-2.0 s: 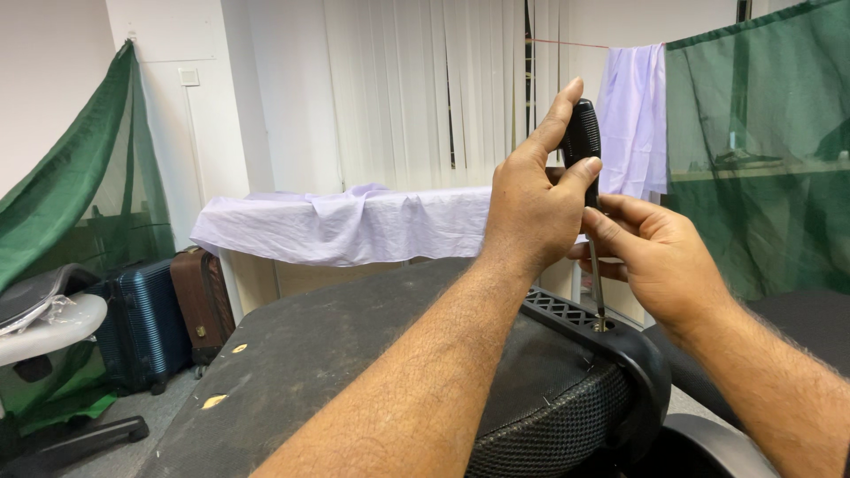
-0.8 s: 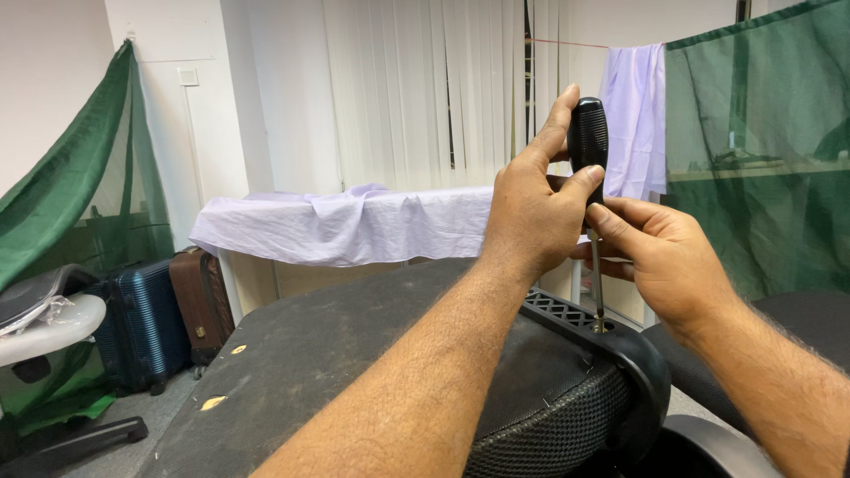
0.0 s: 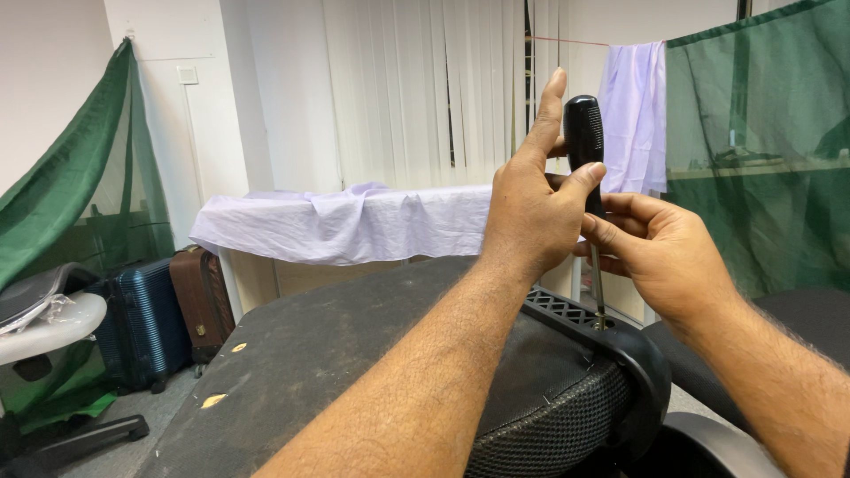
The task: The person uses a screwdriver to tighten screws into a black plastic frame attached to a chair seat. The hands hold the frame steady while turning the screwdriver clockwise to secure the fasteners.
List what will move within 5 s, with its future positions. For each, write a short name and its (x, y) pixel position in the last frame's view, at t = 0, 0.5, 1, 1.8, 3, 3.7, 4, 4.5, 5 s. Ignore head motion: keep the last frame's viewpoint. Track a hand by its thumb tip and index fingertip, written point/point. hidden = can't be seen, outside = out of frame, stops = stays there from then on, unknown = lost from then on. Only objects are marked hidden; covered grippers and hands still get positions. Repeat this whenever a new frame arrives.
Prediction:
left hand: (594, 168)/(552, 81) (590, 165)/(570, 82) (592, 160)/(559, 86) (584, 172)/(563, 90) (595, 171)/(573, 81) (589, 176)/(568, 93) stops

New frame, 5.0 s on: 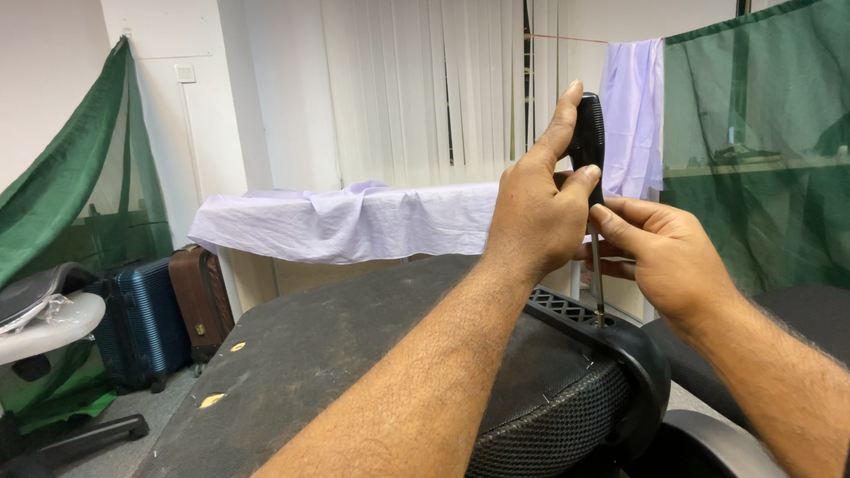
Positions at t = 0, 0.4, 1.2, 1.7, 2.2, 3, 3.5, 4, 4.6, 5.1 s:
left hand: (589, 171)/(569, 88) (597, 170)/(563, 89) (593, 166)/(562, 81) (601, 170)/(565, 90) (599, 172)/(564, 88) (593, 169)/(569, 85) (608, 165)/(573, 78) (604, 166)/(572, 76) stops

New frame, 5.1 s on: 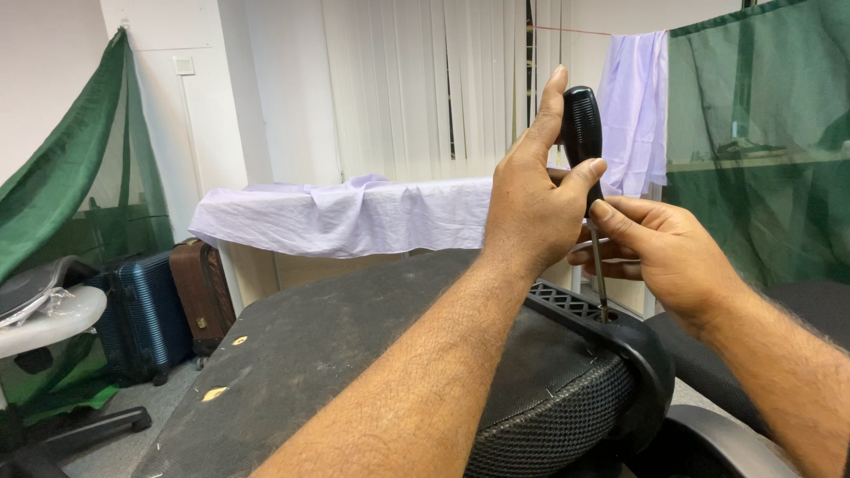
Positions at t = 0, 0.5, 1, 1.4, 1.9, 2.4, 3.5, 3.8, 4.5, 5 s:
black-handled screwdriver: (591, 199) (537, 178) (483, 274) (488, 323) (507, 334) stops
long silver screw: (604, 315) (608, 269) (606, 298) (672, 284) (736, 308) (804, 279) (785, 252) (788, 249) (837, 255) (837, 255)
left hand: (601, 161)/(557, 70) (529, 140)/(463, 91) (477, 229)/(483, 236) (555, 286)/(468, 239) (550, 317)/(461, 246) (561, 301)/(460, 223) (583, 278)/(479, 199) (582, 274)/(478, 193) (583, 269)/(478, 191) (589, 264)/(482, 184)
right hand: (600, 204)/(572, 222) (609, 259)/(600, 261) (597, 274)/(603, 285) (681, 297)/(685, 288) (745, 316)/(739, 315) (782, 296)/(779, 298) (794, 257)/(780, 249) (801, 254)/(794, 250) (802, 244)/(802, 249) (768, 227)/(786, 237)

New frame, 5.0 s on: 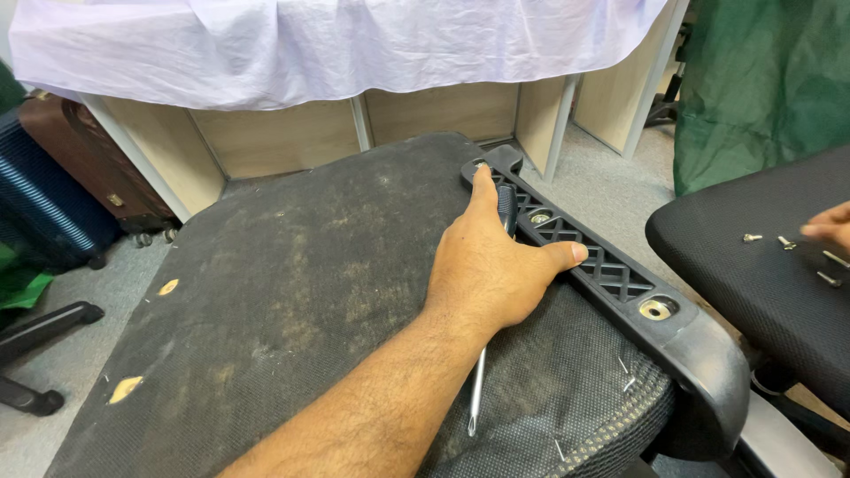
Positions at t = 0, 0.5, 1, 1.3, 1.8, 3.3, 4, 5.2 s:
black-handled screwdriver: (489, 316) (489, 316) (489, 316) (489, 316) (489, 316) (448, 258) (462, 219) (520, 204)
long silver screw: (835, 259) (835, 259) (835, 259) (835, 259) (812, 244) (772, 317) hidden hidden
short silver screw: (752, 238) (764, 243) (774, 247) (792, 258) (792, 258) (792, 258) (792, 258) hidden
left hand: (581, 256)/(475, 171) (578, 257)/(473, 172) (578, 254)/(473, 170) (578, 256)/(473, 172) (584, 263)/(481, 182) (430, 211)/(422, 197) (454, 168)/(428, 149) (533, 167)/(516, 132)
right hand: (767, 232)/(784, 242) (754, 237)/(766, 236) (773, 250)/(769, 243) (783, 245)/(780, 236) (785, 238)/(785, 231) (653, 334)/(632, 311) (624, 208)/(596, 239) (520, 217)/(514, 219)

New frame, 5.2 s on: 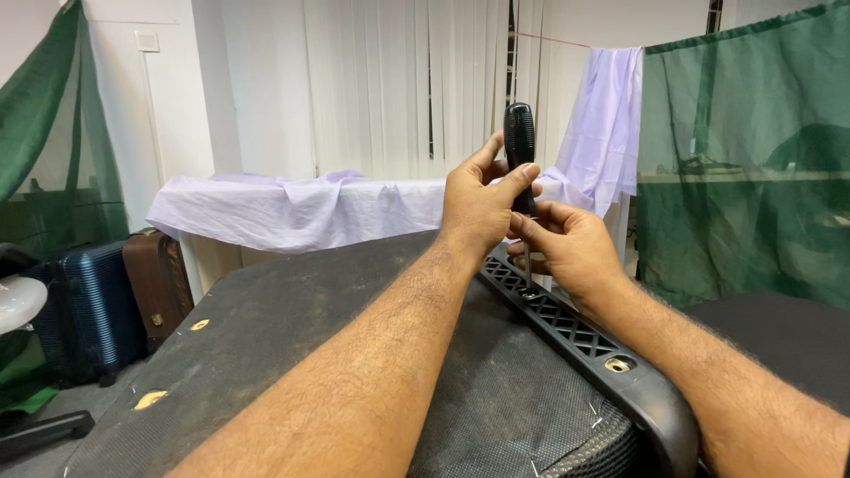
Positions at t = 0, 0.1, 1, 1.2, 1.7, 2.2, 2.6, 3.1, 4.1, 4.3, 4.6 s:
black-handled screwdriver: (523, 199) (524, 204) (519, 198) (517, 199) (522, 188) (521, 184) (528, 182) stops
left hand: (531, 167)/(515, 133) (537, 174)/(529, 151) (517, 163)/(528, 156) (517, 167)/(530, 161) (526, 149)/(507, 116) (512, 126)/(474, 95) (531, 129)/(505, 85) (520, 128)/(506, 88) (523, 129)/(506, 85) (529, 131)/(508, 84) (511, 126)/(494, 83)
right hand: (518, 217)/(511, 219) (517, 214)/(511, 218) (527, 200)/(514, 217) (528, 197)/(511, 219) (534, 183)/(511, 202) (526, 194)/(521, 187) (529, 189)/(526, 177) (529, 188)/(519, 183) stops

